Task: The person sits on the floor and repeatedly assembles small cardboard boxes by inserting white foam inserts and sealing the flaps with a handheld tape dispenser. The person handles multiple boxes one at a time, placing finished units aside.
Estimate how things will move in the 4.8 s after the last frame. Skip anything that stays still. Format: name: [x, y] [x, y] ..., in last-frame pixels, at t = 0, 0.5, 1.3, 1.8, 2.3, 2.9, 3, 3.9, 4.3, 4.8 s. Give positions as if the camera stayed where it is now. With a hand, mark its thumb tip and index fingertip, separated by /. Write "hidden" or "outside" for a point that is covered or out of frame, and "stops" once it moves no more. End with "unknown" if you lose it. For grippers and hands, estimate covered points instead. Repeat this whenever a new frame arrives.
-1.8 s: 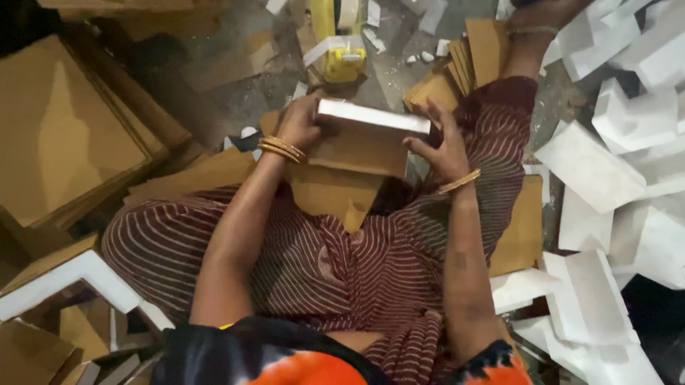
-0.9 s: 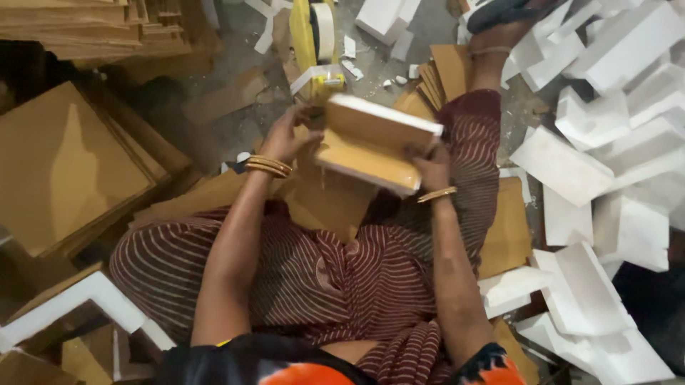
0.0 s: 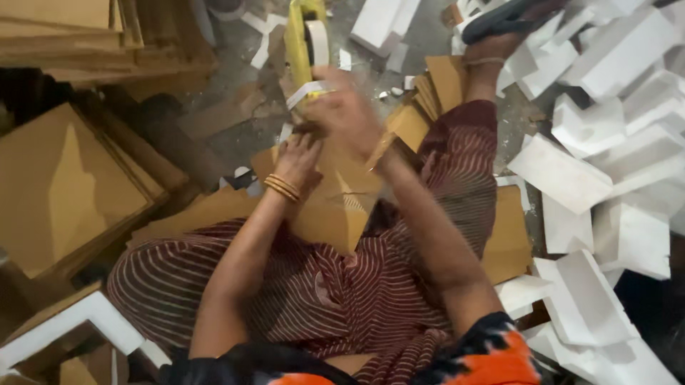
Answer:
white foam corner insert: [383, 24] [379, 41] [406, 53] [419, 60] [339, 213] [338, 183] [336, 181] [340, 168] stops
brown cardboard backing sheet: hidden [337, 184] [337, 184] [337, 184] [342, 163] hidden hidden hidden hidden hidden
left hand: [317, 177]/[317, 145] [325, 176]/[329, 152] [315, 166]/[320, 154] [318, 159]/[323, 142] [305, 149]/[310, 133] [324, 172]/[330, 158] [328, 176]/[328, 156] [330, 162]/[321, 145] [338, 160]/[326, 138] [337, 159]/[325, 138]
right hand: [306, 107]/[309, 71] [387, 46]/[405, 28] [412, 58]/[436, 49] [428, 63]/[447, 51] [406, 214]/[385, 189] [369, 179]/[383, 143] [368, 176]/[373, 147] [362, 150]/[378, 129] [504, 184]/[524, 168] [492, 237]/[529, 217]

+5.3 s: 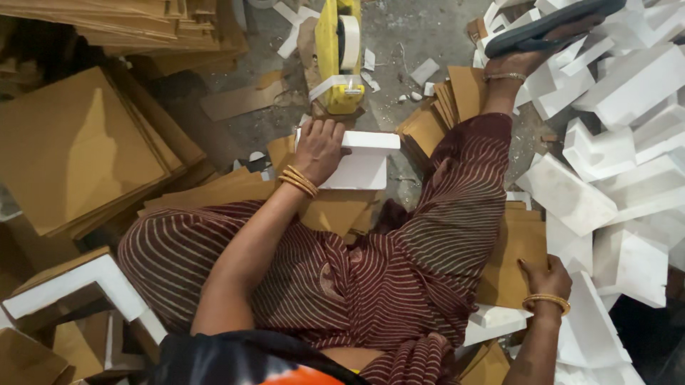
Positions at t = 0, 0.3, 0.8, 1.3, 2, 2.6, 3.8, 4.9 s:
white foam corner insert: [353, 157] [353, 156] [352, 153] [356, 155] [356, 155] [355, 158] [355, 146] [332, 145]
brown cardboard liner sheet: [516, 260] [542, 263] [513, 236] [516, 237] [515, 246] [516, 242] [339, 183] [337, 174]
left hand: [350, 151]/[342, 131] [350, 151]/[340, 129] [350, 150]/[340, 127] [353, 151]/[345, 130] [352, 150]/[343, 129] [352, 151]/[343, 131] [346, 152]/[347, 128] [331, 155]/[338, 135]
right hand: [522, 261]/[543, 259] [556, 263]/[573, 268] [503, 258]/[504, 244] [506, 254]/[519, 240] [512, 250]/[541, 235] [504, 252]/[497, 250] [352, 200]/[345, 181] [355, 165]/[369, 133]

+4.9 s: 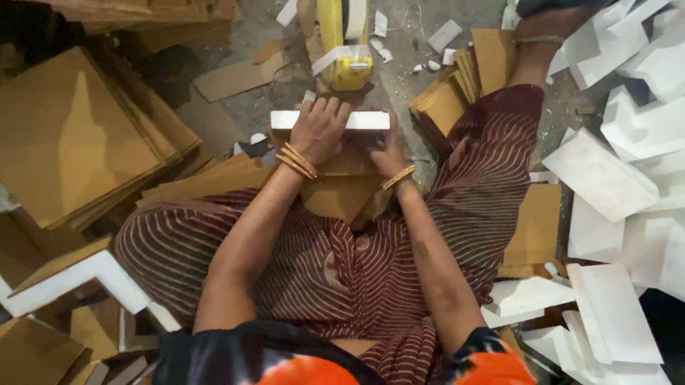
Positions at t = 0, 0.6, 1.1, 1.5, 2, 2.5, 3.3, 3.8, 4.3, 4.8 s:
white foam corner insert: [337, 121] [327, 109] [327, 105] [326, 103] [328, 104] [326, 110] [340, 126] [346, 124] [370, 118] [376, 116]
brown cardboard liner sheet: [342, 153] [332, 142] [336, 139] [335, 139] [339, 141] [335, 141] [341, 157] [349, 160] [368, 152] [370, 150]
left hand: [335, 132]/[342, 111] [323, 120]/[330, 93] [324, 110]/[328, 92] [326, 118]/[328, 89] [324, 120]/[332, 91] [328, 116]/[334, 95] [339, 130]/[349, 110] [349, 128]/[358, 111] [334, 123]/[341, 104] [341, 124]/[343, 104]
right hand: [362, 142]/[377, 107] [389, 112]/[379, 85] [377, 83]/[374, 86] [366, 122]/[364, 122] [382, 115]/[379, 98] [367, 91]/[362, 91] [377, 119]/[372, 101] [380, 145]/[385, 117] [420, 108]/[408, 80] [378, 94]/[373, 95]

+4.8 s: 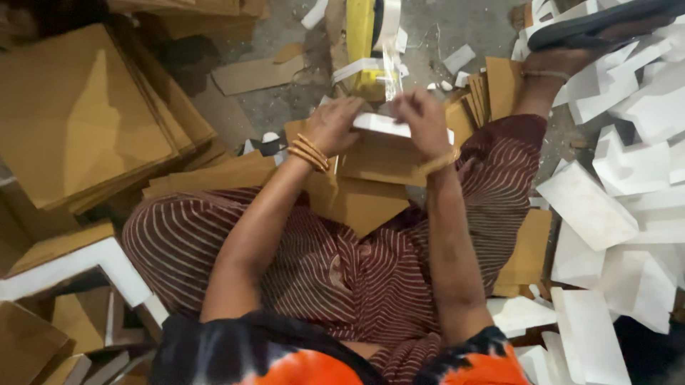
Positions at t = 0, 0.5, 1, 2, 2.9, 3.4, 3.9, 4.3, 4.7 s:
white foam corner insert: [391, 127] [397, 122] [400, 119] [392, 142] [435, 101] [355, 121] [351, 115] [352, 109] [352, 109]
brown cardboard liner sheet: [382, 159] [388, 157] [387, 154] [382, 169] [423, 141] [362, 149] [360, 149] [356, 145] [354, 148]
left hand: [356, 132]/[360, 112] [359, 130]/[361, 105] [355, 131]/[356, 103] [347, 139]/[362, 118] [400, 138]/[384, 80] [347, 125]/[355, 109] stops
right hand: [395, 106]/[390, 106] [366, 142]/[363, 138] [372, 144]/[384, 143] [385, 123]/[388, 124] [446, 138]/[458, 130] [395, 169]/[396, 157] [384, 55]/[378, 60] [385, 134]/[382, 132] [382, 126]/[381, 132]

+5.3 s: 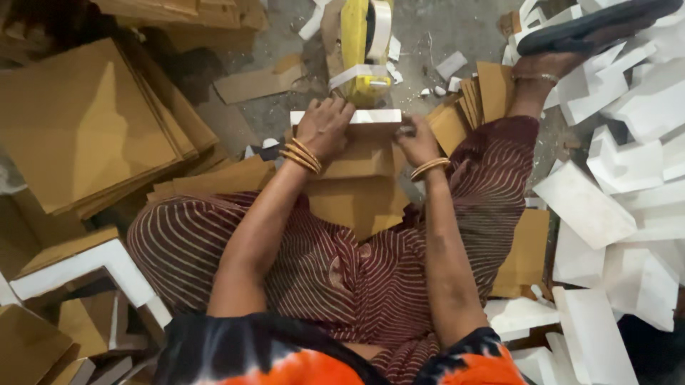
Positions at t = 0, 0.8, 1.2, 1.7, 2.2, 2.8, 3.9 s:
white foam corner insert: [349, 119] [357, 132] [370, 156] [382, 141] [384, 141] [402, 133] [401, 132]
brown cardboard liner sheet: [353, 154] [357, 163] [365, 186] [376, 172] [379, 169] [397, 164] [384, 162]
left hand: [340, 130]/[348, 110] [352, 135]/[361, 122] [370, 159]/[377, 150] [343, 131]/[357, 120] [344, 135]/[356, 118] [357, 131]/[358, 113] [347, 134]/[355, 112]
right hand: [397, 134]/[399, 117] [385, 124]/[378, 116] [399, 152]/[397, 143] [415, 166]/[413, 141] [388, 65]/[382, 67] [369, 148]/[366, 148] [376, 104]/[378, 106]

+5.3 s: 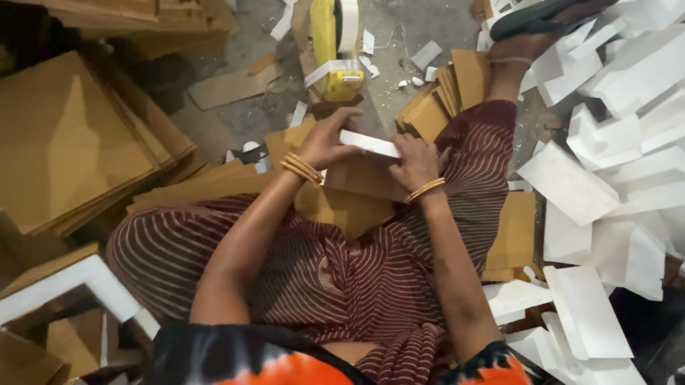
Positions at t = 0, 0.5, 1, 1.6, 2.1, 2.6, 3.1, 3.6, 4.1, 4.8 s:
white foam corner insert: [380, 149] [381, 141] [448, 113] hidden hidden hidden hidden hidden hidden hidden
brown cardboard liner sheet: [366, 176] [372, 168] [426, 131] hidden hidden hidden hidden hidden hidden hidden
white foam corner insert: [568, 183] [568, 183] [568, 183] [568, 183] [568, 183] [568, 183] [574, 133] [435, 158] [433, 168] [457, 163]
bunch of small cardboard sheets: [337, 205] [337, 205] [337, 205] [337, 205] [337, 205] [337, 205] [337, 205] [334, 174] [337, 175] [342, 175]
left hand: [363, 152]/[362, 110] [342, 153]/[342, 115] [352, 131]/[337, 97] [336, 161]/[338, 139] [336, 162]/[327, 121] [334, 170]/[328, 146] [321, 179]/[316, 152] [346, 206]/[359, 165] [346, 184]/[339, 141] [350, 163]/[350, 138]
right hand: [393, 166]/[392, 140] [402, 156]/[420, 118] [468, 151]/[485, 147] [330, 201]/[323, 170] [533, 198]/[561, 188] [607, 187]/[643, 205] [592, 159]/[622, 153] [433, 194]/[440, 178] [433, 201]/[440, 185] [451, 207]/[459, 196]

